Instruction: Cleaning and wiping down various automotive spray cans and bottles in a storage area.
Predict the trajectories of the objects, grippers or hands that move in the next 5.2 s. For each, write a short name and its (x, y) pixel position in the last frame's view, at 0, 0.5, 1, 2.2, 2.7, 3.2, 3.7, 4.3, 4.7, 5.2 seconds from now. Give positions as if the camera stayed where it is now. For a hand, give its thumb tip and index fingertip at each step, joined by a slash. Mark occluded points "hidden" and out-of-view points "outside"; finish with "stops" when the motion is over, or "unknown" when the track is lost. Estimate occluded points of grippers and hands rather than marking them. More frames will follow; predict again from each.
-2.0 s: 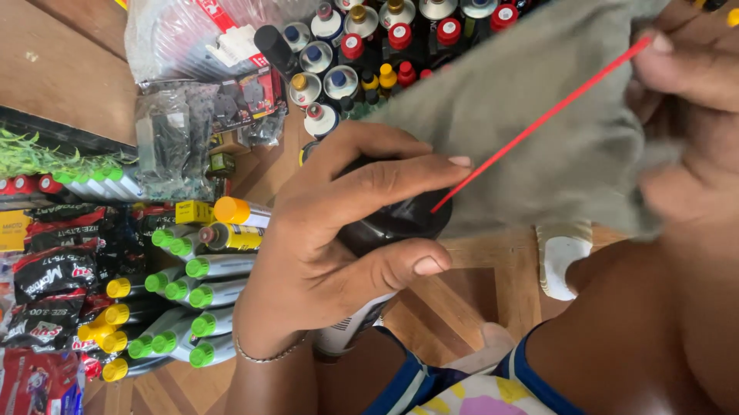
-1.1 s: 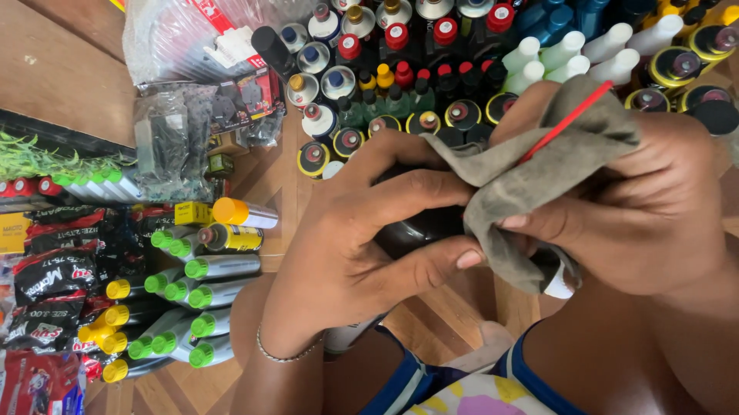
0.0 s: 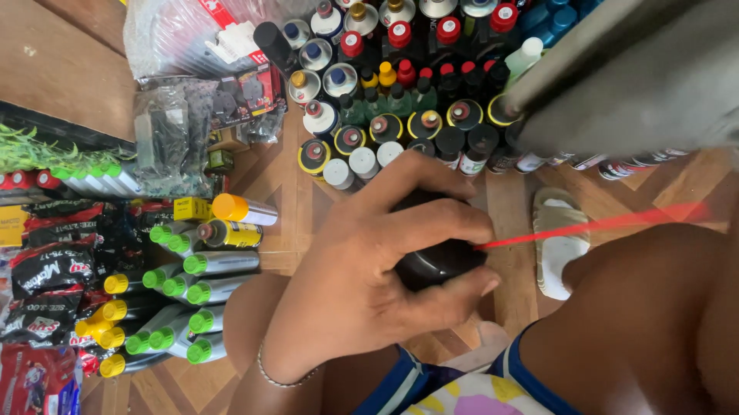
black spray can with red straw: (425, 263) (416, 254) (424, 250) (438, 252) (445, 251) (431, 243) (396, 239) (251, 204) (398, 233) (593, 121)
grey wiping cloth: hidden hidden (586, 189) (644, 139) (620, 185) (686, 123) (490, 186) (374, 195) (550, 213) (709, 230)
left hand: (485, 292)/(480, 235) (486, 278)/(473, 232) (490, 272)/(484, 223) (497, 270)/(484, 230) (501, 268)/(498, 221) (497, 267)/(480, 214) (454, 283)/(400, 160) (107, 185)/(77, 130) (408, 271)/(315, 183) (426, 215)/(413, 150)

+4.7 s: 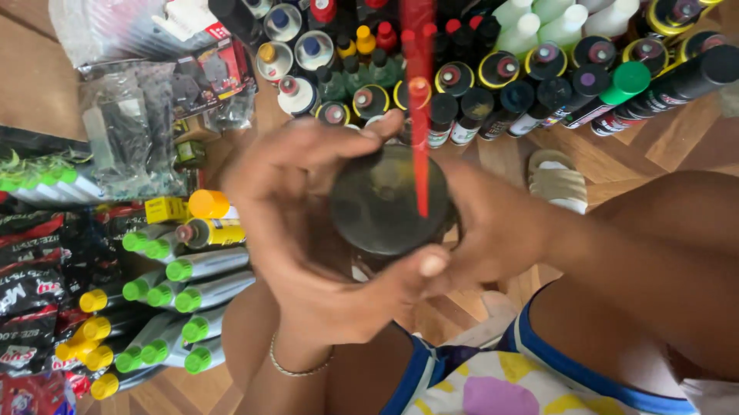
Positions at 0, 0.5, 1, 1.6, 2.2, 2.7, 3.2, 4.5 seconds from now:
black spray can with red straw: (393, 207) (592, 64) outside (702, 113) (637, 112) stops
grey wiping cloth: (554, 170) (710, 172) outside (701, 137) (536, 62) (400, 1) (267, 2) hidden
tall black spray can with matte cap: (239, 23) (239, 23) (239, 23) (239, 23) (239, 23) (249, 28) (258, 32) outside
left hand: (418, 252)/(296, 157) (426, 184)/(407, 109) (410, 178)/(412, 131) (374, 201)/(370, 147) (407, 219)/(407, 167) (338, 169)/(340, 133) (309, 173)/(305, 135) (421, 174)/(366, 31)
right hand: (413, 300)/(368, 205) (660, 116)/(698, 35) outside (711, 107)/outside unknown

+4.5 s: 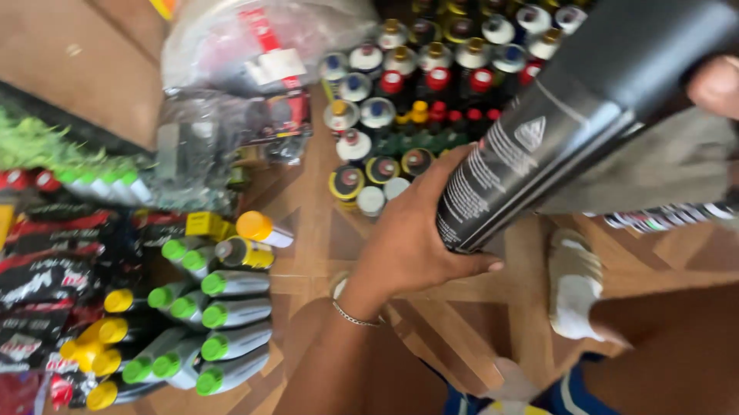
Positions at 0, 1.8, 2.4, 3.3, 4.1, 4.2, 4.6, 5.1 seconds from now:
grey wiping cloth: hidden (723, 232) (575, 194) (484, 323) (440, 280) (445, 294) (533, 196) (506, 226)
tall black spray can with matte cap: (577, 121) (649, 272) (539, 197) (515, 189) (483, 161) (456, 164) (579, 263) (523, 218)
left hand: (497, 269)/(470, 144) (524, 302)/(538, 225) (479, 225)/(525, 234) (436, 214)/(479, 220) (425, 209)/(447, 188) (390, 195)/(426, 180) (510, 260)/(514, 238) (461, 229)/(469, 202)

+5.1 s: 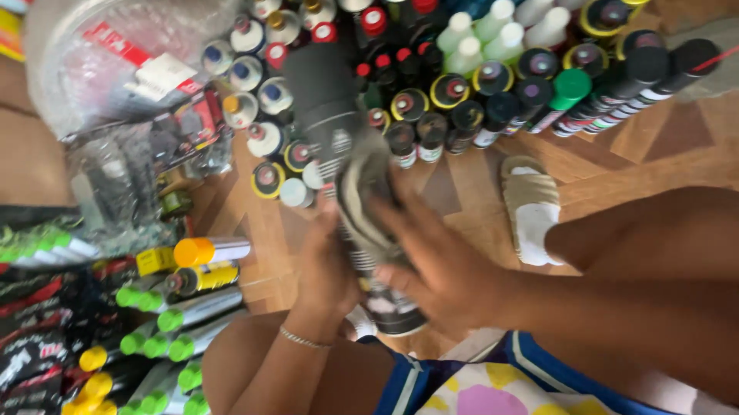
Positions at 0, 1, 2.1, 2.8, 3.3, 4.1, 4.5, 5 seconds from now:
grey wiping cloth: (367, 196) (340, 197) (365, 103) (440, 187) (487, 168) (539, 147) (593, 142) (637, 168)
tall black spray can with matte cap: (350, 190) (380, 233) (395, 215) (386, 152) (422, 192) (496, 122) (551, 117) (605, 136)
left hand: (333, 210)/(353, 175) (334, 210)/(385, 198) (371, 204)/(391, 188) (381, 228)/(330, 174) (409, 243)/(382, 184) (395, 213)/(382, 170) (390, 231)/(387, 197) (381, 252)/(380, 215)
right hand: (381, 268)/(374, 189) (374, 195)/(346, 148) (411, 153)/(388, 105) (428, 185)/(401, 121) (429, 231)/(418, 148) (505, 139)/(509, 71) (557, 124)/(582, 68) (612, 135)/(655, 96)

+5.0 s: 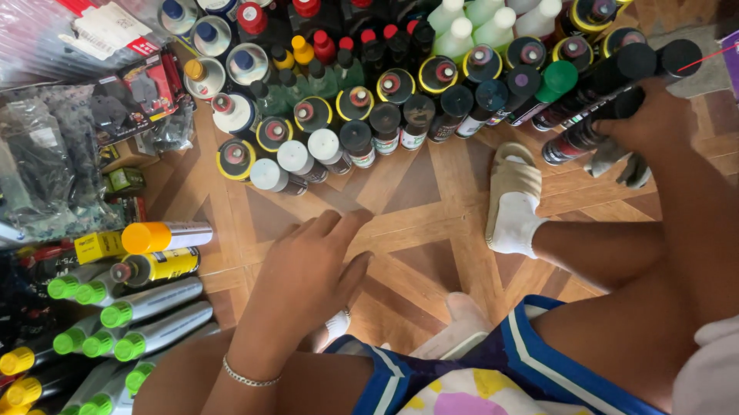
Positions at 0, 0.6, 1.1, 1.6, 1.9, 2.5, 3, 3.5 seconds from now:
grey wiping cloth: (618, 164) hidden hidden hidden (494, 224) (352, 135) (304, 112) (259, 159)
white spray can with orange cap: (166, 236) (166, 236) (166, 236) (166, 236) (182, 235) (119, 226) (356, 304) (336, 291)
left hand: (366, 257)/(365, 216) (335, 289)/(328, 234) (174, 288)/(119, 223) (177, 261)/(132, 229) (191, 246)/(155, 226) outside/(64, 163) (287, 227)/(303, 157) (236, 214)/(260, 162)

